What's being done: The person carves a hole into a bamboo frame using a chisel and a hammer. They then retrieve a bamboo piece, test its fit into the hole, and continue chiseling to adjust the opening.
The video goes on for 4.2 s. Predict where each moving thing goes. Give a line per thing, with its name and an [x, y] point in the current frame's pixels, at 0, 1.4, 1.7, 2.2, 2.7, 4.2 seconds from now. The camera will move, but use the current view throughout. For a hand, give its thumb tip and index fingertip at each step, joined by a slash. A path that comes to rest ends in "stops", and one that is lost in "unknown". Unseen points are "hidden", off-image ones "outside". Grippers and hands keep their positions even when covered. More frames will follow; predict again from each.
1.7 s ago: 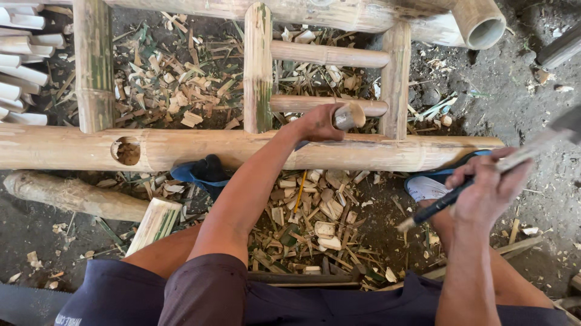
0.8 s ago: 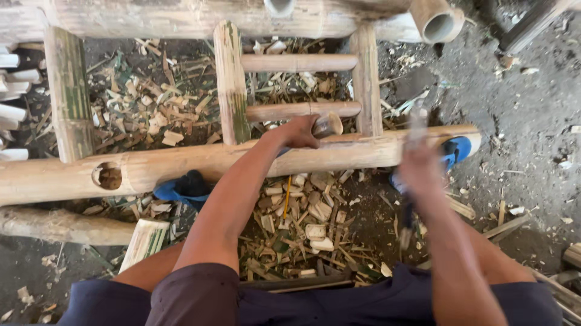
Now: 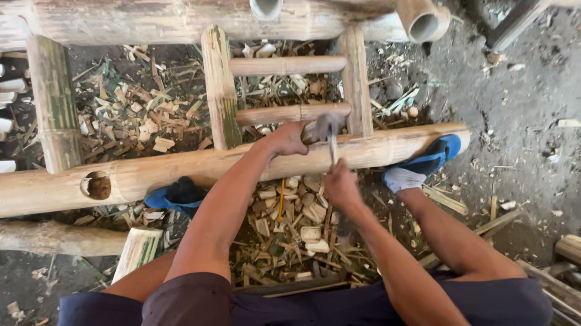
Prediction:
wooden-handled chisel: [310, 133] [218, 133] [219, 133] [223, 136] [207, 138] [233, 141]
claw hammer: [333, 158] [333, 173] [334, 174] [287, 107] [162, 127] [245, 139]
left hand: [304, 151]/[308, 121] [223, 118]/[214, 114] [222, 120]/[214, 117] [238, 131]/[233, 130] [229, 134]/[218, 123] [239, 132]/[226, 122]
right hand: [354, 151]/[358, 148] [327, 185]/[326, 182] [328, 186]/[328, 183] [289, 129]/[289, 114] [202, 143]/[197, 128] [263, 151]/[263, 137]

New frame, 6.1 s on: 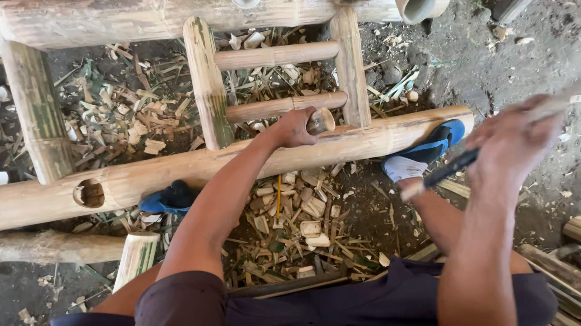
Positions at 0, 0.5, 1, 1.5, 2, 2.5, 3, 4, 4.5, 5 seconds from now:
wooden-handled chisel: [316, 123] [312, 124] [311, 124] [308, 122] [305, 124] [304, 124] [297, 134] [262, 131] [210, 155] [205, 155]
claw hammer: [508, 134] [495, 108] [476, 112] [478, 113] [414, 126] [394, 126] [341, 161] [340, 171] [324, 173] [324, 174]
left hand: [314, 139]/[314, 117] [311, 142]/[311, 113] [308, 143]/[310, 118] [307, 139]/[307, 118] [305, 142]/[311, 120] [302, 144]/[307, 124] [304, 146]/[300, 113] [284, 138]/[267, 113] [208, 142]/[203, 137] [213, 144]/[204, 142]
right hand: [499, 106]/[477, 109] [464, 116]/[467, 106] [451, 119]/[450, 113] [454, 122]/[456, 117] [403, 131]/[408, 126] [374, 138]/[377, 135] [339, 170]/[341, 165] [334, 180]/[333, 180] [319, 184]/[319, 182] [318, 185]/[317, 182]

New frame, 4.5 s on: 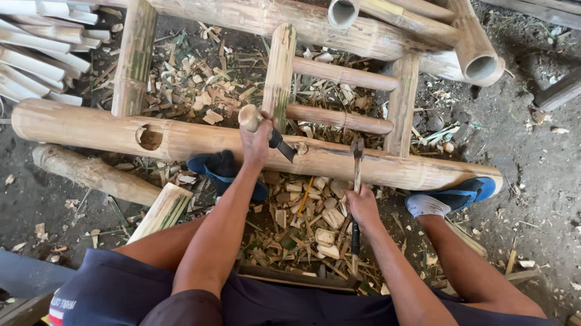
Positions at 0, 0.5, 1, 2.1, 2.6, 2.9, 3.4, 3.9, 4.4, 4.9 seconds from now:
wooden-handled chisel: [267, 132] [264, 131] [276, 130] [266, 137] [266, 135] [268, 136] [275, 153] [278, 145] [281, 127] [348, 118]
claw hammer: [357, 183] [358, 183] [323, 88] [255, 93] [267, 77] [311, 142] [359, 190] [343, 182] [356, 192] [372, 195]
left hand: [270, 121]/[267, 115] [273, 123]/[268, 119] [292, 129]/[284, 120] [283, 136]/[275, 130] [283, 135]/[279, 131] [284, 131]/[278, 128] [285, 149]/[277, 139] [293, 143]/[289, 138] [291, 123]/[266, 110] [360, 133]/[349, 105]
right hand: [349, 192]/[349, 190] [349, 191]/[349, 189] [331, 114]/[330, 94] [255, 101]/[257, 91] [268, 99]/[272, 82] [319, 157]/[320, 151] [355, 199]/[356, 197] [338, 194]/[339, 190] [350, 202]/[348, 198] [365, 204]/[364, 203]

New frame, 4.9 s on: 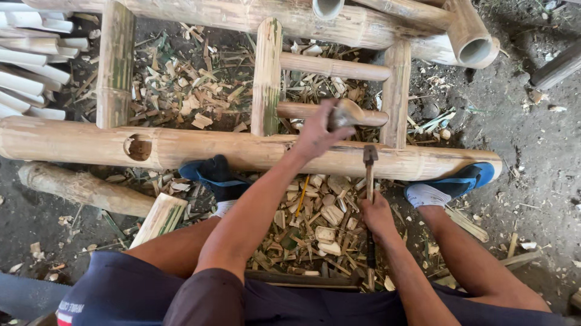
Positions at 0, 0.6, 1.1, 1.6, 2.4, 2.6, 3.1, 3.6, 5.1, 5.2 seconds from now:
wooden-handled chisel: [340, 116] [341, 156] [339, 153] [338, 150] [335, 153] [333, 150] [330, 153] [293, 137] [342, 122] [350, 136]
claw hammer: [369, 192] [456, 184] [433, 190] [464, 178] [371, 179] [468, 171] [475, 173] [391, 173] [392, 176] [404, 171]
left hand: [352, 131]/[340, 103] [362, 168]/[367, 150] [353, 154]/[357, 145] [351, 153]/[353, 143] [343, 160]/[344, 146] [344, 159]/[345, 145] [340, 157]/[340, 144] [298, 146]/[295, 127] [349, 137]/[341, 111] [354, 149]/[352, 118]
right hand: [363, 202]/[362, 200] [439, 192]/[442, 186] [423, 187]/[423, 184] [449, 175]/[445, 178] [382, 185]/[386, 179] [427, 180]/[428, 174] [417, 174]/[418, 174] [381, 177]/[385, 178] [384, 186]/[384, 184] [391, 180]/[393, 173]

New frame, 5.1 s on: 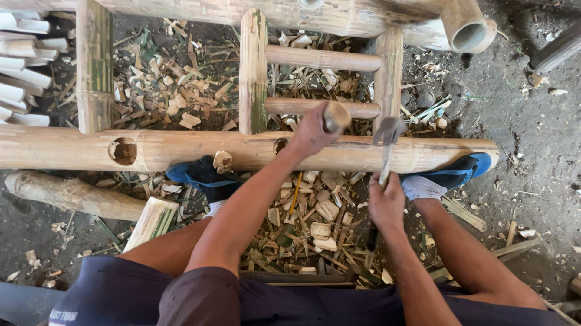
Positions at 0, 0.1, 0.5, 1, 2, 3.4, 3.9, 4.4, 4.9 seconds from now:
wooden-handled chisel: [331, 119] [341, 133] [356, 137] [356, 131] [353, 141] [305, 102] [320, 111] [336, 119] [344, 125]
claw hammer: [384, 172] [396, 167] [456, 172] [500, 161] [494, 165] [371, 184] [390, 173] [388, 153] [402, 151]
left hand: [339, 133]/[330, 107] [344, 146]/[342, 114] [352, 152]/[352, 131] [350, 152]/[353, 132] [346, 155]/[348, 138] [327, 105]/[313, 90] [336, 118]/[318, 95] [348, 139]/[340, 110] [348, 148]/[344, 124]
right hand: [376, 183]/[376, 181] [382, 177]/[384, 169] [434, 174]/[436, 169] [472, 165]/[469, 161] [449, 166]/[443, 164] [364, 195]/[364, 193] [382, 180]/[382, 175] [386, 165]/[389, 154] [396, 166]/[400, 157]

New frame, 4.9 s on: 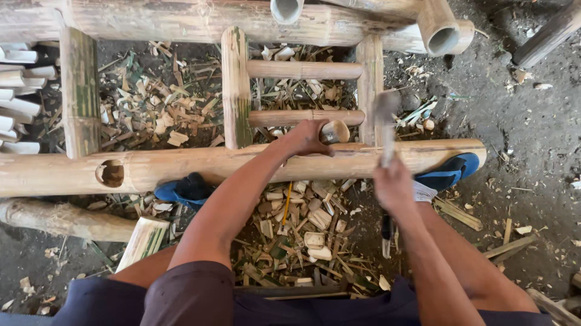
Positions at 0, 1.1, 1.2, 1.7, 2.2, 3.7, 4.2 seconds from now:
wooden-handled chisel: [329, 133] [249, 114] [264, 101] [319, 130] [328, 152] [334, 153] [326, 164]
claw hammer: [388, 156] [352, 174] [352, 177] [377, 181] [405, 182] [358, 187] [353, 191]
left hand: [333, 155]/[330, 132] [263, 107]/[261, 100] [282, 105]/[268, 83] [326, 145]/[319, 111] [327, 170]/[337, 136] [333, 173]/[342, 153] [322, 185]/[329, 162]
right hand: [383, 171]/[386, 161] [347, 186]/[348, 183] [347, 188]/[347, 186] [367, 193]/[368, 189] [380, 189]/[385, 182] [357, 199]/[364, 192] [345, 203]/[348, 196]

